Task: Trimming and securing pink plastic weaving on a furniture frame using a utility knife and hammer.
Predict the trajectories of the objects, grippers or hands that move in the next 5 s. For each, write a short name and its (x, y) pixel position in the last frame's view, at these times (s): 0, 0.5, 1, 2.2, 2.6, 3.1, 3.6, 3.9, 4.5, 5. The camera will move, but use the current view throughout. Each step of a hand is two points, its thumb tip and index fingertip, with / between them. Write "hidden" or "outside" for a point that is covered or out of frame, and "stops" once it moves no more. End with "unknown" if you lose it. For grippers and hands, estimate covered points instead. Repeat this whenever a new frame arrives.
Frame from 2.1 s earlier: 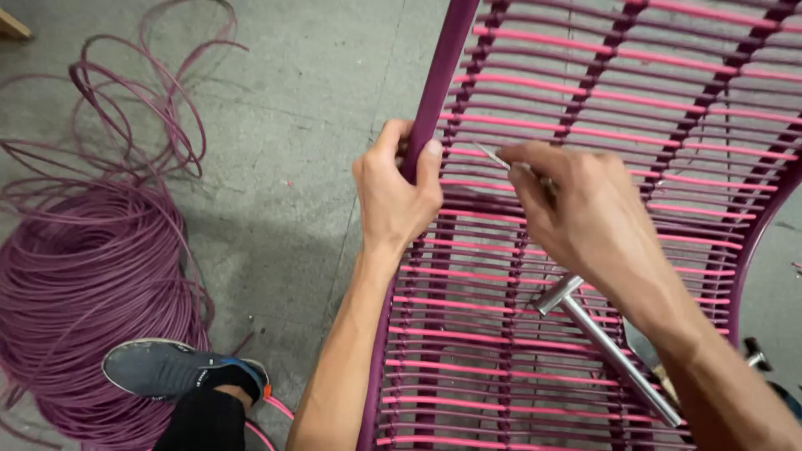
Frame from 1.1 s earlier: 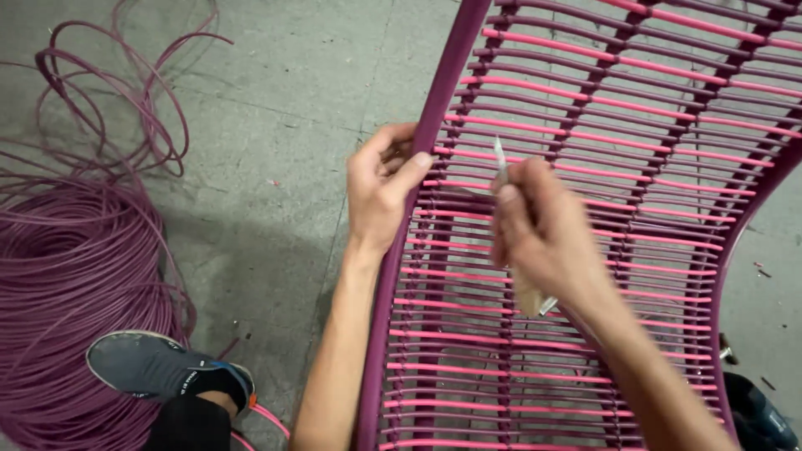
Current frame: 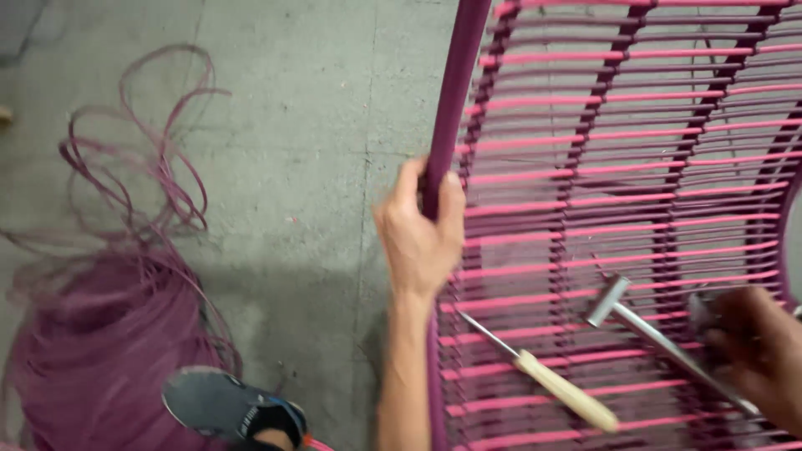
knife with pale wrapped handle: (717, 332) (642, 282) (517, 302) (493, 256) (488, 254) (490, 244) (476, 251) (468, 254) (464, 252) (452, 250)
left hand: (454, 181)/(444, 166) (448, 191)/(436, 176) (435, 218)/(423, 209) (448, 220)/(424, 203) (446, 218)/(424, 202) (449, 217)/(427, 203) (449, 219)/(430, 215) stops
right hand: (715, 339)/(726, 326) (613, 292)/(605, 244) (510, 315)/(511, 246) (495, 285)/(493, 228) (497, 283)/(495, 231) (492, 251)/(486, 221) (483, 260)/(483, 236) (478, 262)/(482, 250) (476, 259)/(479, 248) (469, 252)/(466, 233)

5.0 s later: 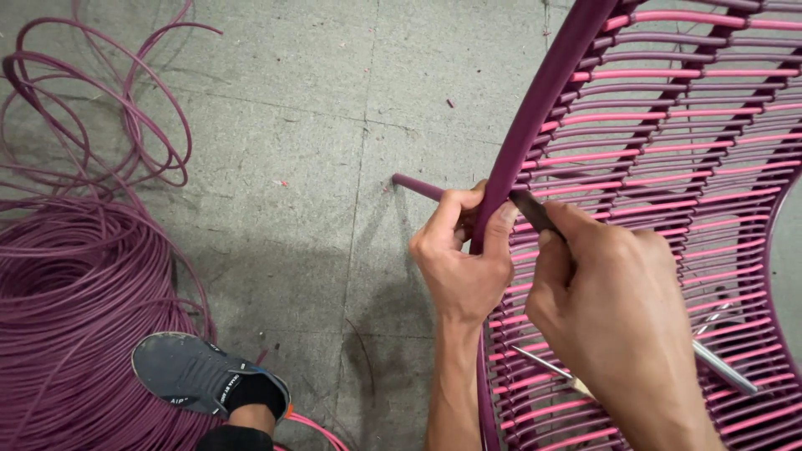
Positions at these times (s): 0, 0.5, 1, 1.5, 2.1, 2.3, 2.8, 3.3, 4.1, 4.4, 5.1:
knife with pale wrapped handle: (555, 238) (559, 235) (558, 235) (561, 226) (558, 219) (551, 232) (551, 235) (554, 225) (549, 233) (551, 228) (542, 228)
left hand: (511, 201)/(495, 198) (516, 204)/(496, 196) (512, 207)/(494, 203) (513, 205)/(491, 213) (516, 210)/(495, 214) (518, 210)/(495, 211) (514, 211)/(491, 216) (517, 210)/(496, 212) (507, 214)/(480, 179) (513, 214)/(473, 185) (512, 209)/(484, 219)
right hand: (553, 239)/(543, 217) (554, 241)/(538, 206) (551, 241)/(536, 219) (553, 231)/(542, 220) (555, 223)/(541, 215) (550, 237)/(540, 215) (550, 234)/(539, 216) (558, 231)/(550, 229) (544, 235)/(528, 212) (549, 224)/(532, 206) (553, 218)/(534, 210)

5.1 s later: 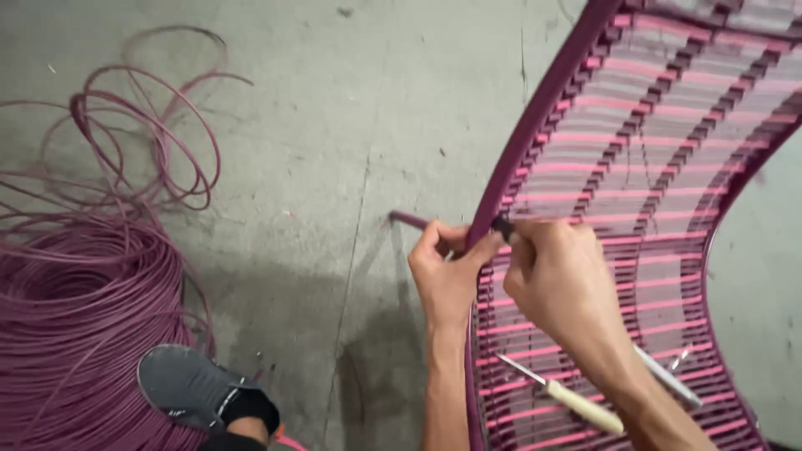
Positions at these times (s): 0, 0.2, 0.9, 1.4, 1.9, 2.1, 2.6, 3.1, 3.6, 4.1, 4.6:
awl with pale wooden handle: (563, 395) (563, 395) (563, 395) (563, 395) (563, 395) (563, 395) (563, 395) (580, 264) (626, 209) (640, 202) (644, 220)
knife with pale wrapped handle: (520, 242) (518, 237) (518, 236) (554, 286) (655, 357) (642, 342) (640, 307) stops
left hand: (498, 229)/(474, 236) (496, 229)/(474, 234) (487, 240)/(461, 223) (470, 261)/(460, 219) (500, 211)/(492, 179) (505, 207)/(491, 177) (486, 213)/(487, 188) (510, 232)/(482, 171) (517, 212)/(484, 188) (509, 210)/(479, 214) (487, 216)/(476, 193)
right hand: (530, 235)/(515, 229) (525, 233)/(516, 233) (515, 233)/(511, 231) (557, 295)/(559, 272) (637, 357)/(643, 324) (626, 353)/(641, 313) (602, 376)/(593, 338) (545, 296)/(540, 270) (558, 246)/(556, 237) (565, 233)/(554, 218) (520, 228)/(541, 230)

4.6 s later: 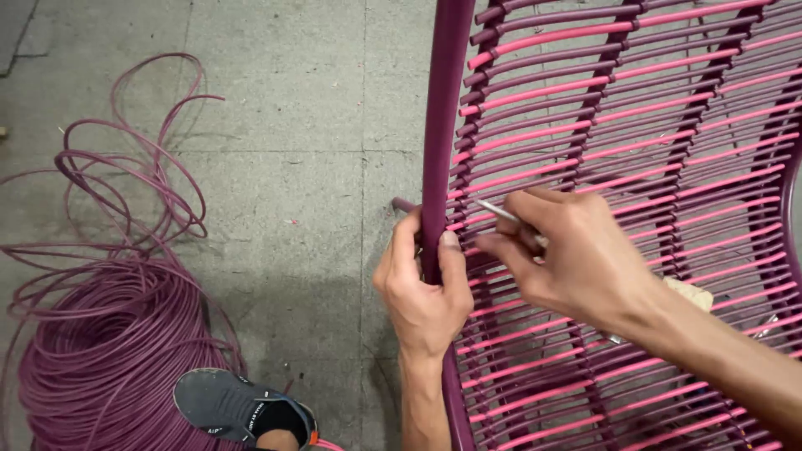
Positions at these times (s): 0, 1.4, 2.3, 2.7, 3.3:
awl with pale wooden handle: (589, 254) (549, 220) (580, 243) (577, 254) (562, 297)
left hand: (446, 233)/(430, 208) (492, 132)/(443, 80) outside outside outside
right hand: (487, 240)/(514, 237) (478, 213)/(489, 216) (497, 221)/(506, 241) (495, 231)/(502, 246) (502, 292)/(516, 238)

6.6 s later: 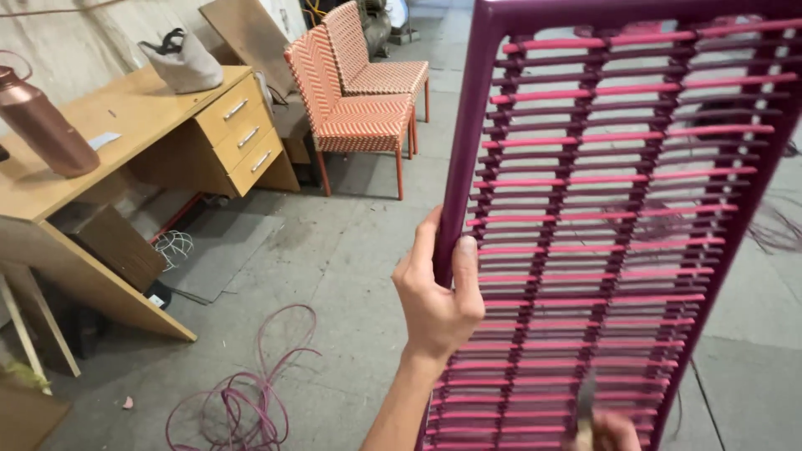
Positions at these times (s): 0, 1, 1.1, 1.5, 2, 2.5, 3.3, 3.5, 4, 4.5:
knife with pale wrapped handle: (584, 426) (448, 238) (455, 236) (499, 261) (517, 320) (572, 307) (570, 318) (570, 321) (541, 291) (529, 286)
left hand: (464, 236)/(451, 203) (449, 247)/(432, 212) (446, 249)/(433, 213) (453, 241)/(443, 221) (425, 244)/(450, 221) (447, 269)/(461, 270) (476, 275)/(471, 228) (482, 286)/(488, 236) (500, 261)/(446, 220) (497, 261)/(473, 254)
right hand: (581, 431)/(597, 424) (466, 227)/(494, 255) (467, 225)/(499, 252) (531, 282)/(525, 258) (514, 312)/(519, 281) (558, 302)/(521, 294) (558, 294)/(509, 294) (558, 294)/(508, 291) (502, 285)/(502, 266) (495, 288)/(496, 264)

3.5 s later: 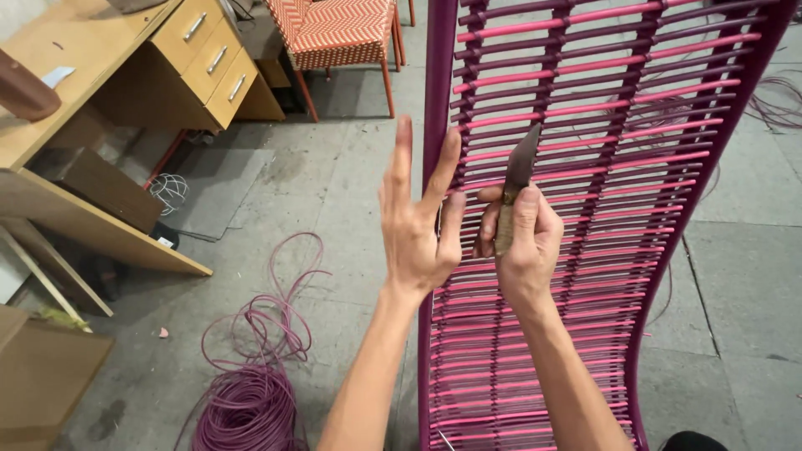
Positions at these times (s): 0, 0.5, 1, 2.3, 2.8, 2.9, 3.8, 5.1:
knife with pale wrapped handle: (511, 194) (474, 171) (467, 173) (466, 180) (465, 186) (463, 186) (441, 173) (439, 152)
left hand: (457, 193)/(455, 137) (470, 163)/(414, 129) (467, 164)/(446, 162) (469, 159)/(421, 152) (462, 173)/(454, 137) (457, 169)/(455, 143) (436, 157)/(448, 145) (436, 152)/(449, 156)
right hand: (533, 191)/(484, 196) (473, 187)/(473, 169) (467, 191)/(467, 167) (473, 194)/(465, 172) (449, 199)/(439, 203) (448, 199)/(433, 199) (425, 183)/(415, 142) (440, 159)/(438, 163)

